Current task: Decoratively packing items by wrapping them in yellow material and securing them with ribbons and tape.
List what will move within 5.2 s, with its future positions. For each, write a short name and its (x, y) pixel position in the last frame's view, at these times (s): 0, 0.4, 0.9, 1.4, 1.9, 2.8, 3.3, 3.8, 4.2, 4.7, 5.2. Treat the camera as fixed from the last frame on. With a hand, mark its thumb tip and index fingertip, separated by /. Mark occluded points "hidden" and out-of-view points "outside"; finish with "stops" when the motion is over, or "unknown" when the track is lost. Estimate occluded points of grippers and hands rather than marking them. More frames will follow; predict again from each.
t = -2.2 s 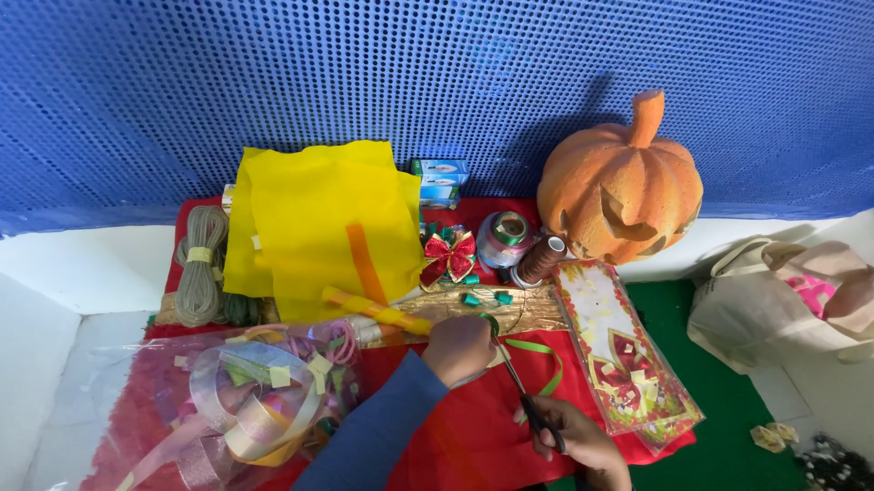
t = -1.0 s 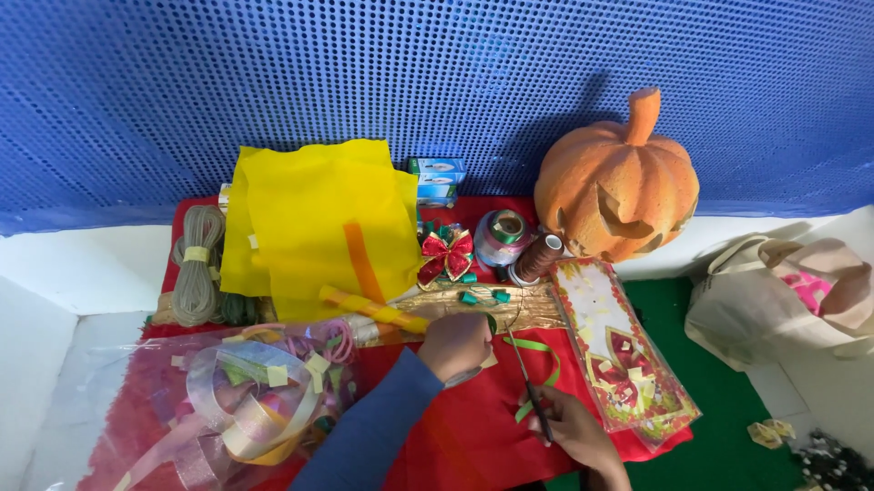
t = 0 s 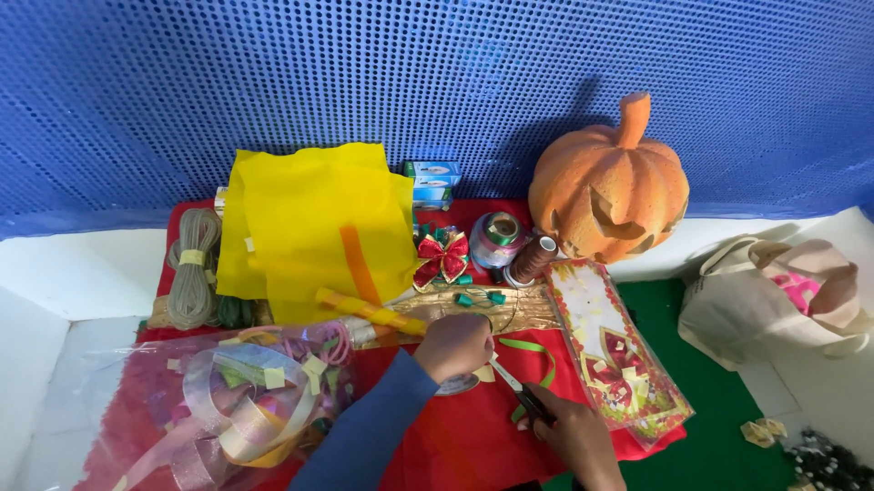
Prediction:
scissors with black and red handles: (523, 391) (573, 370) (550, 349) (595, 329) (585, 326) (543, 349) (537, 351) (537, 355) (553, 345) (554, 344) (565, 350)
roll of masking tape: (455, 378) (461, 376) (470, 388) (473, 385) (470, 387) hidden hidden hidden hidden hidden hidden
left hand: (482, 345)/(479, 349) (490, 339)/(488, 342) (502, 357)/(497, 355) (504, 354)/(499, 348) (506, 354)/(495, 355) (502, 358)/(495, 341) (513, 366)/(502, 324) (506, 366)/(499, 342) (513, 367)/(495, 354) (509, 364)/(502, 349) (512, 354)/(506, 354)
right hand: (545, 427)/(529, 388) (553, 393)/(561, 376) (520, 366)/(530, 349) (590, 357)/(590, 335) (593, 353)/(593, 329) (522, 375)/(531, 355) (513, 369)/(524, 355) (518, 368)/(526, 349) (528, 365)/(537, 347) (527, 364)/(535, 349) (542, 370)/(550, 353)

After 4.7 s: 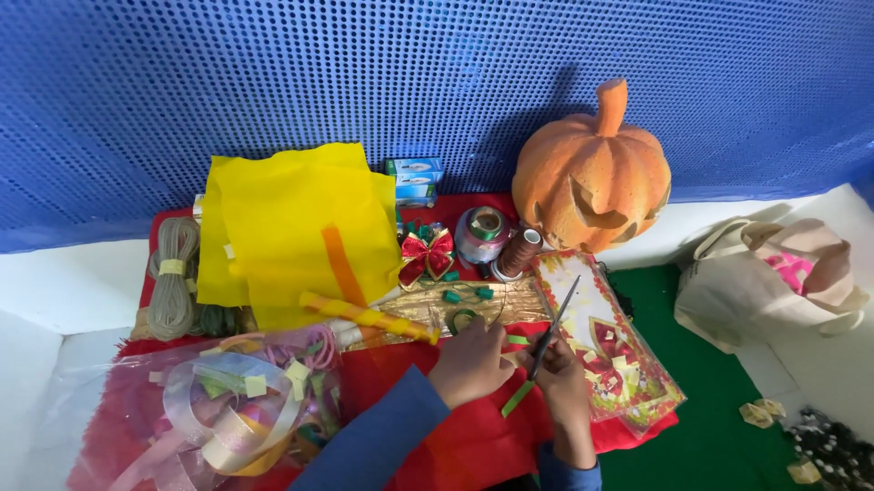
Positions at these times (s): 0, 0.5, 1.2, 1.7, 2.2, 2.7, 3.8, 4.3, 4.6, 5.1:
scissors with black and red handles: (548, 337) (559, 342) (554, 411) (536, 396) (549, 394) (545, 396) (540, 388) stops
right hand: (521, 358)/(529, 343) (536, 363)/(545, 346) (546, 450)/(553, 439) (530, 426)/(528, 420) (542, 425)/(541, 419) (542, 428)/(541, 425) (534, 420)/(531, 413) (538, 422)/(531, 412) stops

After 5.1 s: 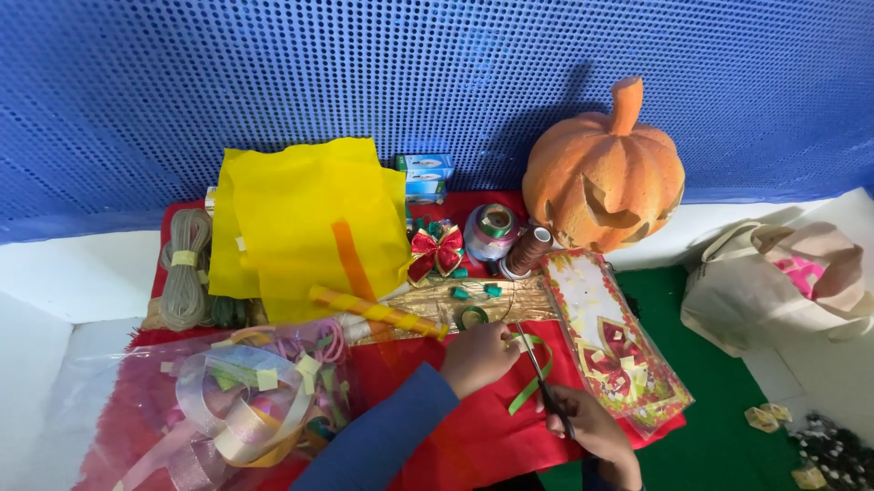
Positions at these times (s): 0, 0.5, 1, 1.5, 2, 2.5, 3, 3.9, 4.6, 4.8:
scissors with black and red handles: (544, 387) (547, 374) (543, 381) (551, 374) (572, 362) (575, 358) (583, 329) (593, 339) (559, 352) (559, 355)
roll of masking tape: hidden (475, 371) (475, 374) (476, 369) (487, 394) (485, 394) (484, 391) hidden hidden hidden
left hand: (513, 345)/(503, 343) (501, 337)/(503, 316) (503, 344)/(500, 335) (498, 343)/(499, 339) (518, 373)/(510, 371) (519, 372)/(512, 362) (517, 368)/(508, 359) (511, 344)/(516, 341) (530, 366)/(527, 343) (520, 371)/(523, 345)
right hand: (545, 415)/(538, 415) (545, 409)/(552, 381) (557, 408)/(551, 371) (559, 405)/(558, 377) (542, 384)/(552, 359) (548, 376)/(558, 352) (591, 353)/(593, 327) (571, 364)/(583, 346) (534, 371)/(538, 363) (535, 374)/(537, 370)

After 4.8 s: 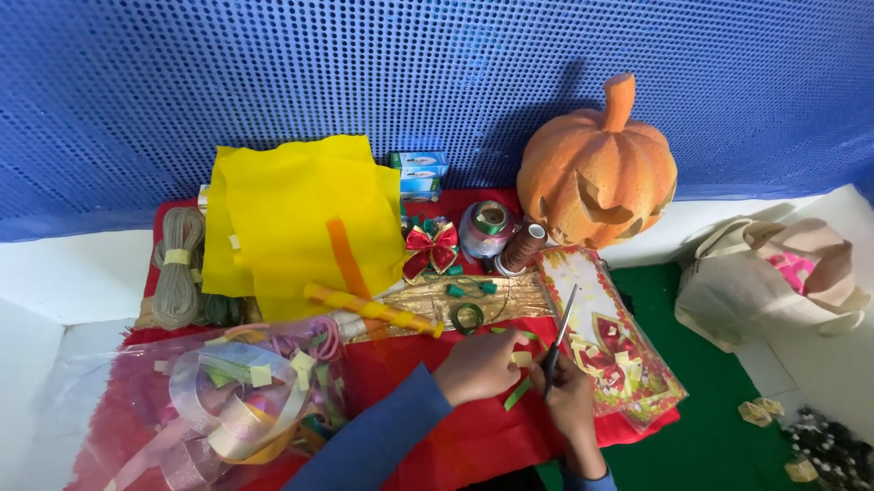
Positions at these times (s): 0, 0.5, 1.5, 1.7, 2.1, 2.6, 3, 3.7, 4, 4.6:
scissors with black and red handles: (554, 351) (561, 352) (569, 354) (566, 355) (559, 370) (563, 421) (566, 424) (552, 410) stops
left hand: (515, 367)/(518, 341) (516, 371)/(520, 344) (523, 362)/(515, 370) (519, 366)/(514, 372) stops
right hand: (531, 369)/(533, 366) (533, 372)/(531, 371) (543, 371)/(540, 372) (541, 373)/(538, 374) (544, 391)/(540, 392) (564, 463)/(567, 457) (555, 462)/(569, 456) (549, 447)/(550, 443) stops

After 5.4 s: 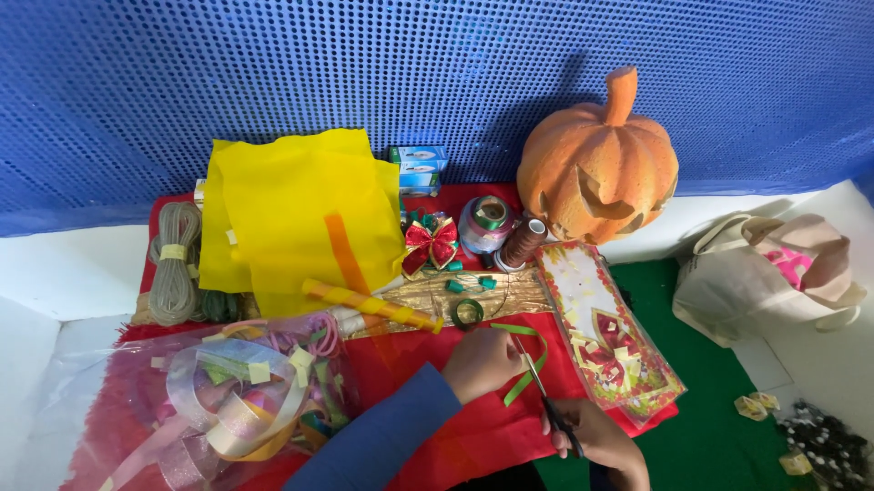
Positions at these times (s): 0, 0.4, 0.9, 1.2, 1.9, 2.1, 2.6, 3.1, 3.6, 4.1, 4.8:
scissors with black and red handles: (549, 404) (548, 403) (547, 402) (545, 399) (539, 397) (534, 392) (531, 392) stops
left hand: (517, 362)/(504, 368) (522, 362)/(503, 370) (520, 360)/(504, 367) (519, 359)/(506, 365) (513, 357)/(505, 358) (507, 353)/(500, 356) (504, 347)/(493, 352) (504, 345)/(490, 353) (498, 347)/(492, 352) (502, 347)/(496, 349) (505, 347)/(498, 346)
right hand: (550, 441)/(548, 437) (553, 441)/(546, 434) (551, 438)/(548, 433) (547, 437)/(547, 431) (554, 437)/(537, 428) (551, 431)/(535, 427) (533, 437)/(532, 428) (529, 434)/(515, 421) (537, 439)/(518, 426) stops

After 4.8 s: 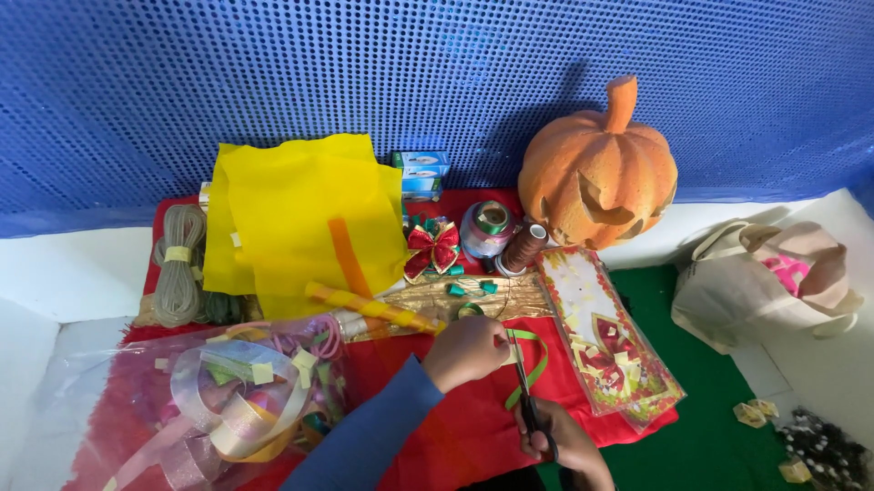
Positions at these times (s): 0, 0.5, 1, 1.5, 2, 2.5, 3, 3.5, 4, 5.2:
scissors with black and red handles: (526, 396) (526, 396) (570, 389) (580, 395) (583, 398) (574, 402) hidden hidden hidden (599, 431)
roll of masking tape: hidden hidden (478, 369) (492, 384) stops
yellow wrapped tube with orange ribbon: (374, 308) (374, 308) (374, 308) (374, 308) (374, 308) (374, 308) (374, 308) (374, 308) (368, 310) (478, 309)
left hand: (504, 349)/(498, 348) (503, 348)/(497, 348) (515, 360)/(505, 359) (523, 381)/(529, 369) (530, 390)/(533, 339) (411, 289)/(386, 253) (323, 249)/(294, 249) (337, 253)/(317, 256) (333, 257)/(330, 261) (453, 309)/(461, 302)
right hand: (537, 434)/(523, 428) (531, 430)/(524, 431) (547, 402)/(568, 387) (568, 425)/(592, 415) (581, 435)/(600, 414) (596, 446)/(599, 417) (484, 361)/(497, 332) (417, 355)/(412, 303) (407, 344)/(410, 316) (497, 383)/(489, 362)

